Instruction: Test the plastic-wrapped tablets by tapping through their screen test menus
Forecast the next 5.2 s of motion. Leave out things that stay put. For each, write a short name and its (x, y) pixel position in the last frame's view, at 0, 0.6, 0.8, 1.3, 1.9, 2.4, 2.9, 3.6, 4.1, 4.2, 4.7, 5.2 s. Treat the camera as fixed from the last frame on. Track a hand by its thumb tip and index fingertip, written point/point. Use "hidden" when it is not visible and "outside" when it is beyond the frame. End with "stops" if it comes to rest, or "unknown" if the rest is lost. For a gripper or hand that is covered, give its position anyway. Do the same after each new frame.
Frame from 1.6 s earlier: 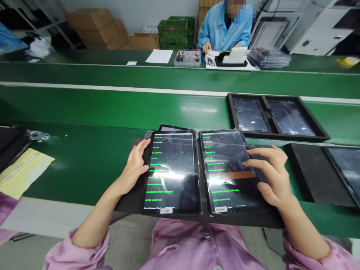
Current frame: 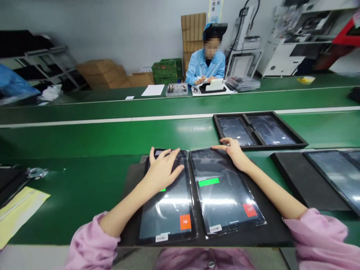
plastic-wrapped tablet: (167, 199) (167, 196) (166, 194) (167, 196) (169, 195) (169, 189) (194, 180) (163, 192) (164, 199) (165, 199) (166, 200) (167, 203)
plastic-wrapped tablet: (224, 190) (219, 189) (218, 189) (216, 189) (212, 191) (204, 187) (209, 192) (218, 197) (222, 198) (223, 198) (225, 198) (226, 197)
black foam tray: (195, 201) (197, 197) (196, 194) (196, 196) (197, 195) (193, 192) (221, 190) (191, 198) (195, 203) stops
left hand: (182, 162)/(182, 153) (177, 164)/(173, 169) (173, 156)/(174, 158) (180, 144)/(176, 149) (206, 149)/(199, 147) (217, 140)/(207, 145) (246, 140)/(229, 146) (187, 145)/(176, 153) (183, 157)/(181, 152) (179, 156)/(177, 149) (170, 149)/(175, 146) (179, 187)/(188, 161)
right hand: (228, 146)/(213, 149) (235, 141)/(216, 149) (234, 142)/(214, 149) (231, 142)/(213, 148) (237, 137)/(215, 144) (253, 127)/(229, 131) (260, 125)/(238, 128) (253, 130)/(237, 133) (224, 158)/(217, 143) (226, 153)/(219, 142) (241, 154)/(238, 146) (249, 200)/(236, 189)

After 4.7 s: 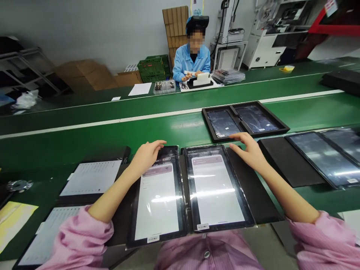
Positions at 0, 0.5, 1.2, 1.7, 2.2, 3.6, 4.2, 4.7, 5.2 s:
left hand: (159, 147)/(165, 144) (170, 183)/(177, 156) (179, 171)/(180, 167) (177, 165)/(181, 164) (177, 165)/(181, 163) (179, 165)/(182, 162) (123, 189)/(125, 174) (117, 191)/(124, 184) (134, 217)/(127, 189)
right hand: (227, 145)/(225, 138) (235, 186)/(224, 178) (233, 170)/(233, 166) (233, 169)/(233, 168) (233, 170)/(234, 166) (232, 169)/(231, 160) (234, 170)/(234, 159) (252, 167)/(257, 170) (256, 176)/(258, 191)

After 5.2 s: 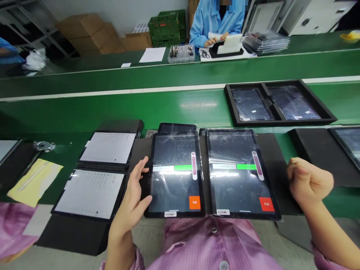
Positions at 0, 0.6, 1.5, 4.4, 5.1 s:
plastic-wrapped tablet: (175, 173) (176, 173) (174, 176) outside outside
plastic-wrapped tablet: (239, 173) (239, 173) (239, 173) outside outside
black foam tray: (205, 175) (205, 175) (205, 175) outside (336, 157)
plastic-wrapped tablet: (178, 127) (178, 127) (178, 127) (178, 127) (173, 159)
worn black foam tray: hidden hidden hidden (204, 163) (195, 168)
left hand: (150, 190)/(143, 163) (151, 200)/(148, 168) (204, 149)/(200, 140) (244, 134)/(242, 133) (196, 129)/(183, 122)
right hand: (300, 169)/(292, 184) (249, 211)/(246, 203) (269, 141)/(262, 134) outside (229, 153)/(237, 139)

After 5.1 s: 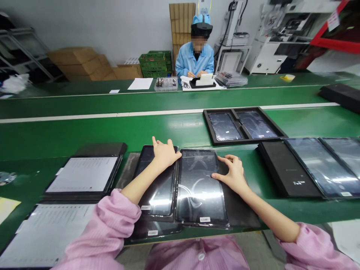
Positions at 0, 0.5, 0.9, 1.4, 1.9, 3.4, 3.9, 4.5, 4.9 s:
plastic-wrapped tablet: (156, 182) (153, 180) (156, 188) (156, 188) (157, 196) stops
plastic-wrapped tablet: (200, 187) (200, 187) (207, 190) (207, 190) (209, 193) stops
worn black foam tray: (179, 191) (178, 188) (182, 192) (181, 193) (183, 198) (182, 198) (184, 200) (182, 198) (182, 197)
right hand: (210, 172)/(216, 159) (241, 183)/(241, 176) (243, 183)/(242, 176) (229, 174)/(227, 163) (245, 179)/(242, 179) (223, 226)/(212, 202) (215, 223)/(213, 199) (204, 205)/(198, 188) (226, 200)/(225, 176)

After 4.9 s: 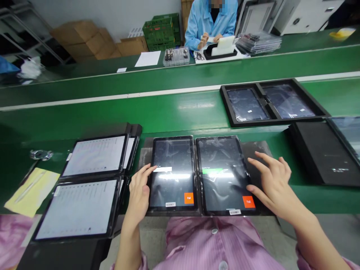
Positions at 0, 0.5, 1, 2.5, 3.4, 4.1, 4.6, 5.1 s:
plastic-wrapped tablet: (173, 173) (173, 175) (173, 175) (168, 172) (166, 167) (171, 172) stops
left hand: (145, 187)/(155, 168) (150, 174)/(151, 154) (195, 152)/(197, 131) (186, 137)/(183, 134) (191, 135)/(182, 131) (186, 137)/(186, 130) (188, 156)/(188, 131) (182, 166)/(190, 131)
right hand: (248, 183)/(248, 158) (256, 163)/(253, 140) (238, 142)/(221, 143) (216, 133)/(221, 140) (227, 120)/(230, 133) (241, 141)/(238, 136) (252, 163)/(243, 156) (252, 178)/(238, 166)

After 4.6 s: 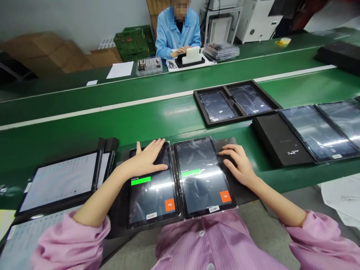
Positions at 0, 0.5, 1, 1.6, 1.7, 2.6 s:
left hand: (167, 164)/(165, 139) (161, 175)/(166, 139) (164, 175)/(168, 141) (170, 157)/(172, 157) stops
right hand: (224, 161)/(217, 155) (224, 175)/(214, 166) (221, 158)/(218, 152) (218, 158)/(219, 154) (218, 158)/(219, 154) (219, 157)/(219, 151)

